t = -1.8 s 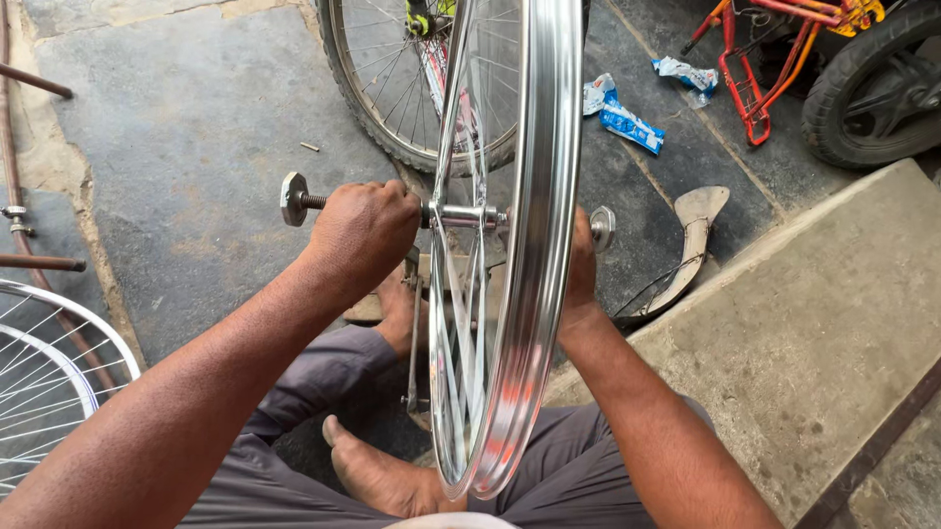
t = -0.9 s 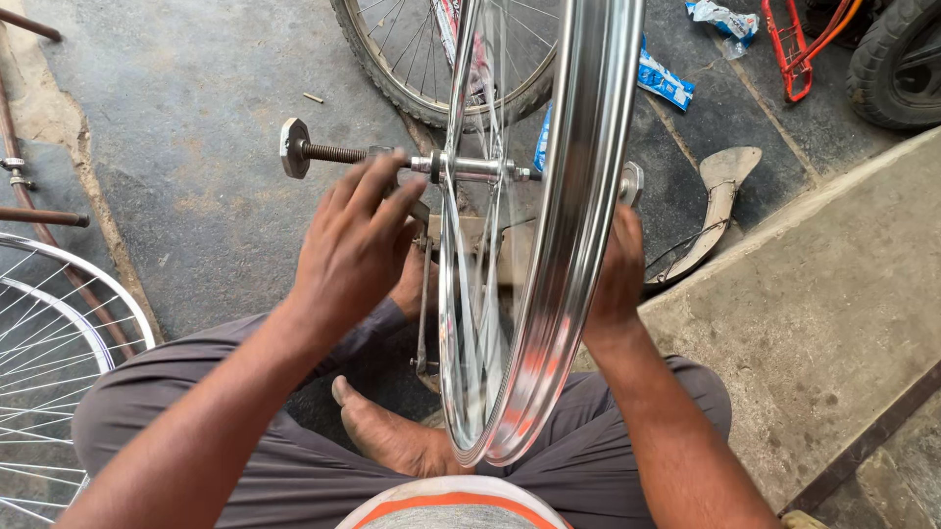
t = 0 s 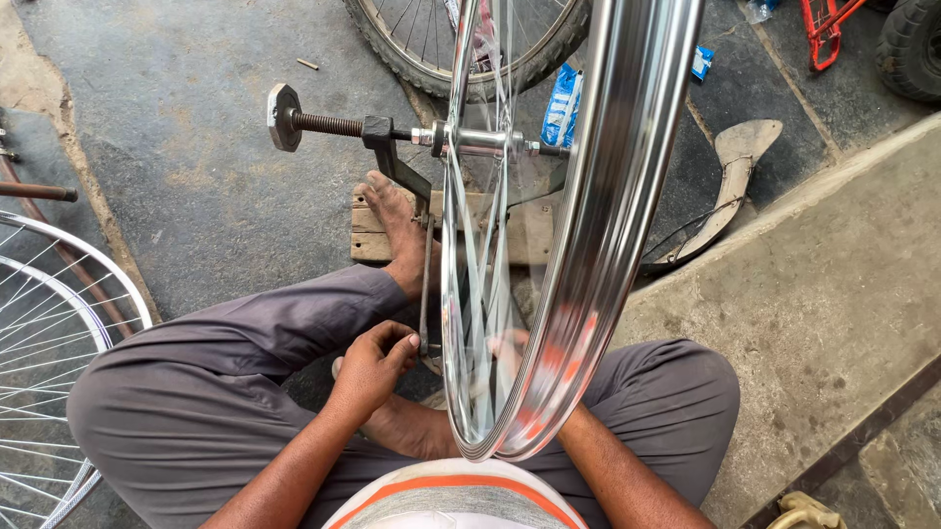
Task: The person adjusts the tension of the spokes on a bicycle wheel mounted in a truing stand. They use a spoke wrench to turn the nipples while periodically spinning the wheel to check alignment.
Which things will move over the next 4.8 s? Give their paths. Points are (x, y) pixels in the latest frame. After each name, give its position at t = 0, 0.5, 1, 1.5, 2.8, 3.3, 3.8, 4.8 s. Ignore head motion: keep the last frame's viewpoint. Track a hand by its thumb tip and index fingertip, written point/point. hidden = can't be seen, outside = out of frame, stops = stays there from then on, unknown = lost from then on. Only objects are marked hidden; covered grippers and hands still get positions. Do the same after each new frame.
chrome spoked bicycle wheel: (547, 210) (551, 216) (551, 220) (553, 221) (555, 224) (554, 226) (557, 229) (563, 233)
left hand: (426, 327)/(425, 330) (426, 332)/(423, 338) (425, 342)/(424, 335) (425, 341)/(424, 334) (410, 355)/(403, 339) (447, 439)/(447, 406) stops
right hand: (483, 338)/(476, 333) (481, 341)/(472, 337) (478, 340)/(470, 338) (482, 342)/(472, 342) (480, 346)/(480, 344) (480, 344)/(478, 346) (483, 345)/(482, 353) (498, 338)/(495, 351)

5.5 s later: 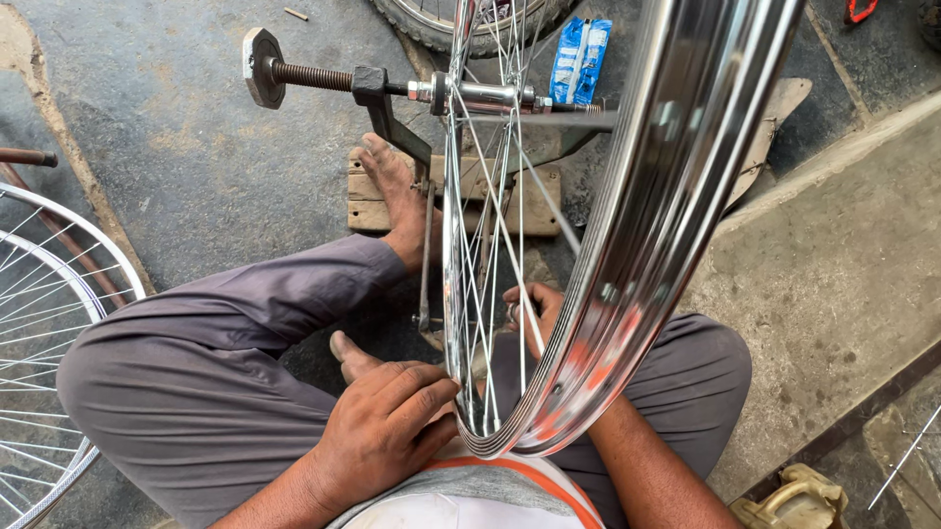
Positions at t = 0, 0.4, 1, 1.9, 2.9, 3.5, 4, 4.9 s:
small round metal spoke wrench: (515, 312) (476, 303) (468, 308) (456, 316) (449, 306) (449, 311) (446, 304) (451, 291)
left hand: (454, 426)/(453, 385) (451, 418)/(453, 386) (450, 408)/(452, 377) (451, 403)/(452, 376) (437, 322)/(435, 282) (462, 329)/(460, 308) (462, 316)/(445, 284) (455, 301)/(455, 281)
right hand: (514, 303)/(505, 299) (482, 303)/(482, 287) (469, 309)/(464, 297) (454, 323)/(447, 298) (459, 328)/(454, 297) (464, 419)/(468, 379) (468, 404)/(472, 362) (469, 423)/(472, 378)

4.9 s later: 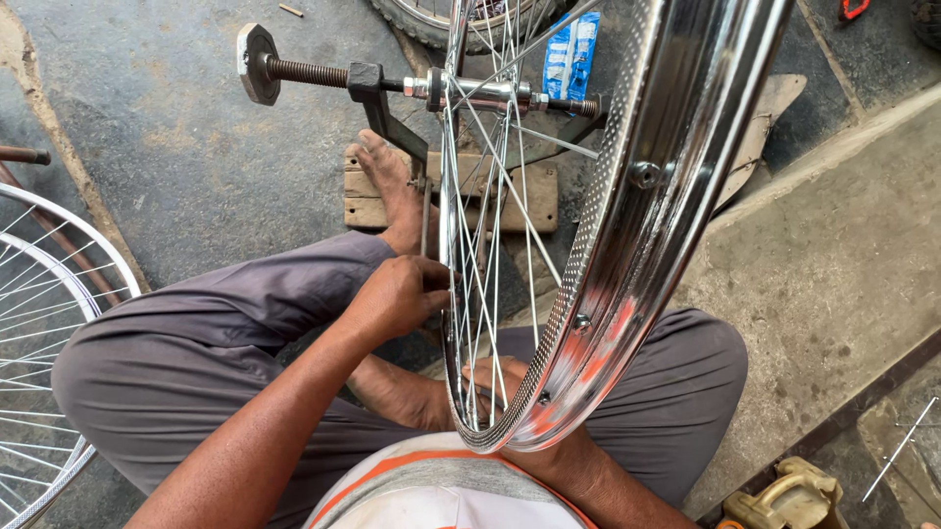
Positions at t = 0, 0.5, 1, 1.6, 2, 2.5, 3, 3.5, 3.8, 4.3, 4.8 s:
small round metal spoke wrench: (448, 288) (450, 295) (445, 294) (450, 301) (431, 282) (447, 290) (446, 285) (442, 292) (400, 269) (384, 286) (401, 289)
left hand: (452, 298)/(453, 278) (456, 314)/(450, 285) (447, 307)/(447, 288) (452, 315)/(455, 298) (439, 297)/(438, 269) (452, 300)/(446, 276) (452, 296)/(443, 278) (444, 303)/(438, 288) (392, 274)/(402, 249) (381, 284)/(396, 267) (405, 303)/(404, 271)
right hand: (467, 419)/(470, 374) (463, 425)/(467, 378) (465, 422)/(473, 368) (465, 430)/(469, 380) (470, 436)/(472, 394) (476, 441)/(477, 410) (470, 438)/(470, 392) (469, 441)/(482, 394) (473, 439)/(483, 401) (467, 429)/(483, 373) (464, 427)/(472, 383)

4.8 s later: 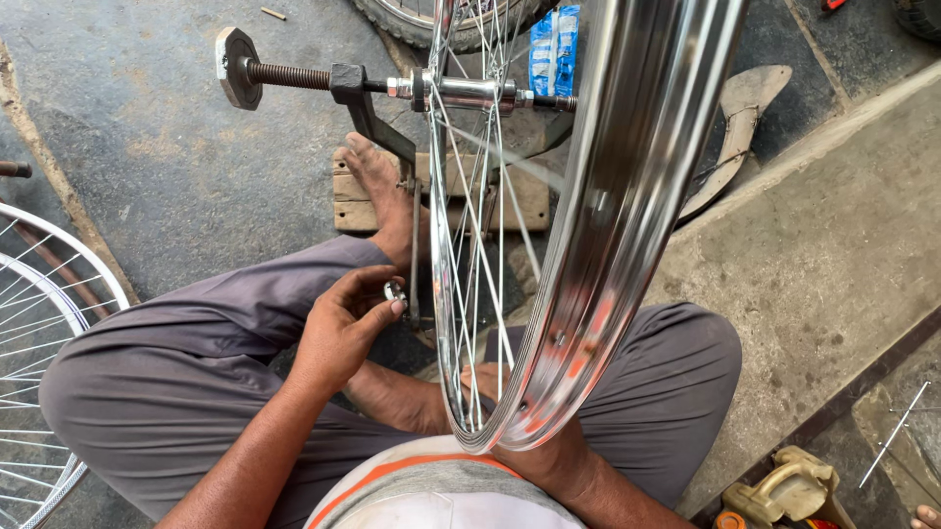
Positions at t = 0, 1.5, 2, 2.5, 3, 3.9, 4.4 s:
small round metal spoke wrench: (394, 292) (443, 307) (444, 316) (441, 320) (443, 312) (438, 312) (439, 300)
left hand: (398, 306)/(397, 274) (449, 313)/(437, 300) (448, 329)/(462, 300) (460, 341)/(446, 316) (455, 325)/(458, 317) (447, 325)/(441, 293) (445, 316)/(444, 286)
right hand: (462, 429)/(468, 384) (471, 440)/(479, 408) (480, 442)/(484, 406) (470, 436)/(478, 395) (475, 434)/(479, 403) stops

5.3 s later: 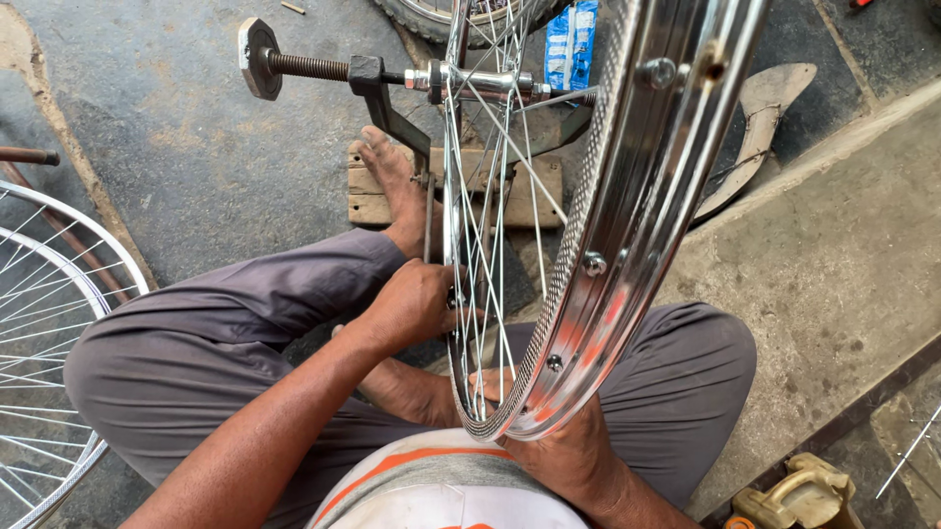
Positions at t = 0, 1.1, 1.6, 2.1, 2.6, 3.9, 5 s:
small round metal spoke wrench: (453, 298) (451, 291) (449, 293) (451, 277) (388, 277) (387, 289) (433, 297)
left hand: (475, 316)/(451, 292) (452, 304)/(450, 276) (455, 296)/(466, 283) (455, 291)/(459, 260) (391, 281)/(389, 261) (387, 288)/(389, 272) (428, 307)/(427, 277)
right hand: (485, 423)/(491, 391) (482, 421)/(486, 384) (487, 421)/(484, 387) (484, 382)/(482, 340) (479, 415)/(483, 384) (471, 420)/(480, 386) (475, 424)/(481, 386)

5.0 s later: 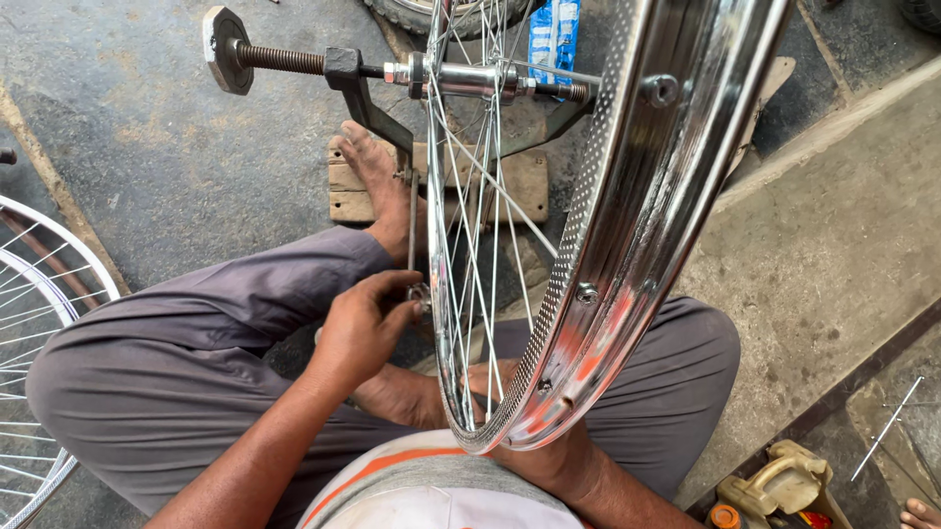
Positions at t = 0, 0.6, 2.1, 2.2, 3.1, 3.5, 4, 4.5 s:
small round metal spoke wrench: (419, 295) (436, 306) (434, 294) (420, 280) (437, 299) (439, 313) (440, 297) (440, 292)
left hand: (415, 306)/(413, 275) (437, 309)/(438, 299) (431, 309)/(431, 287) (412, 295)/(423, 273) (436, 307)/(441, 292) (434, 325)/(463, 303) (441, 309)/(440, 289) (455, 295)/(430, 273)
right hand: (464, 424)/(469, 386) (459, 426)/(469, 378) (462, 394)/(457, 367) (456, 382)/(457, 348) (460, 416)/(467, 375) (464, 430)/(474, 389) (458, 415)/(467, 378) (455, 415)/(462, 379)

